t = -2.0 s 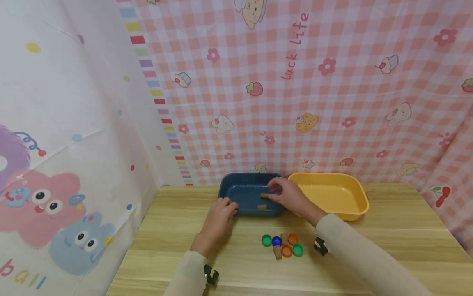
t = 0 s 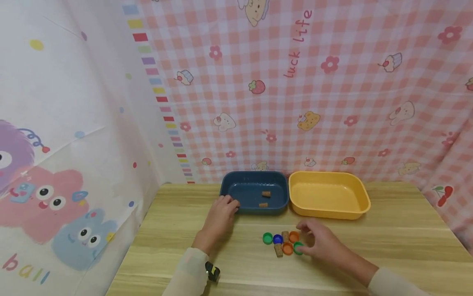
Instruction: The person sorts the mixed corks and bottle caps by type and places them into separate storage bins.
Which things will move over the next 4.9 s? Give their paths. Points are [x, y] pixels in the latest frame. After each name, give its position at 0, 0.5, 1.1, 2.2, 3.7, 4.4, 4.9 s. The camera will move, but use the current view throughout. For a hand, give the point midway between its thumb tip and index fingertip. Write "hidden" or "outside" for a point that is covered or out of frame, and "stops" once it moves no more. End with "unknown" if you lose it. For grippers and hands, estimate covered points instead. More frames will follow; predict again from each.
green bottle cap: [299, 247] [299, 247] [299, 248] [302, 246] [297, 219] [305, 202] [309, 193]
right hand: [292, 234] [292, 240] [292, 244] [295, 242] [291, 217] [299, 201] [304, 192]

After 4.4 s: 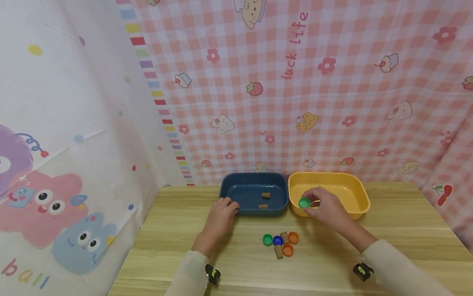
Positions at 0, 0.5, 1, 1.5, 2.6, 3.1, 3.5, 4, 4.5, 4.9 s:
green bottle cap: [305, 203] [309, 194] [312, 190] [313, 188] [313, 189] [313, 197] stops
right hand: [299, 201] [303, 192] [306, 189] [306, 187] [307, 188] [307, 186] [307, 186] [311, 185] [310, 196] [303, 211]

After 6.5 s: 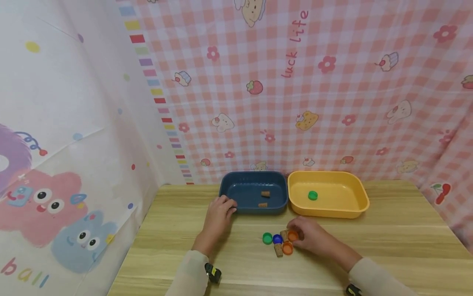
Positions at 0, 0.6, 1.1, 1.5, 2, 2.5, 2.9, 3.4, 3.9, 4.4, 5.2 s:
orange bottle cap: [293, 235] [294, 236] [294, 236] [296, 236] [302, 230] [311, 217] [318, 205] [325, 195] [327, 190] stops
right hand: [286, 231] [287, 233] [287, 234] [289, 234] [295, 227] [304, 217] [312, 205] [318, 194] [319, 189] stops

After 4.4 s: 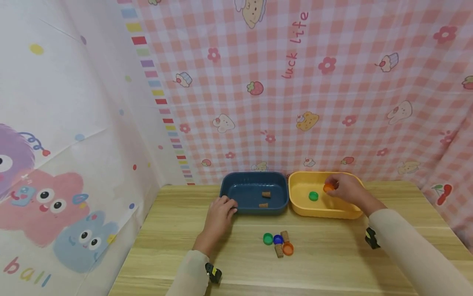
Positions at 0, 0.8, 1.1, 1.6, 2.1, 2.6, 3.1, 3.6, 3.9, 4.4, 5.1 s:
right hand: [321, 187] [320, 187] [319, 188] [319, 188] [320, 188] [321, 190] [316, 198] [309, 207] [302, 215] [290, 233] [283, 244]

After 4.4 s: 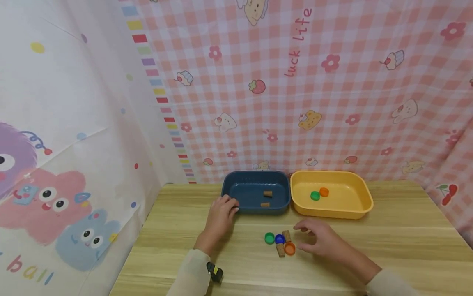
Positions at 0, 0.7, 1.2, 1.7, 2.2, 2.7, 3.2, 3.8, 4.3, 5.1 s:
orange bottle cap: [290, 248] [290, 248] [290, 248] [290, 248] [292, 248] [294, 247] [300, 238] [309, 223] [316, 212] [329, 195]
right hand: [292, 233] [285, 244] [285, 244] [285, 244] [286, 243] [287, 243] [293, 236] [303, 222] [310, 210] [322, 194]

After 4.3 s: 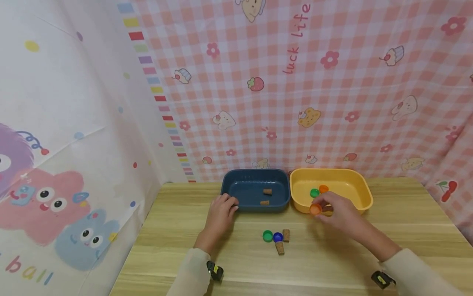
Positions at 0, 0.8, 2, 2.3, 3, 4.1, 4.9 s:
orange bottle cap: [316, 210] [328, 193] [338, 187] [338, 188] stops
right hand: [309, 208] [322, 192] [331, 186] [332, 186] [330, 186] [325, 181] [319, 194]

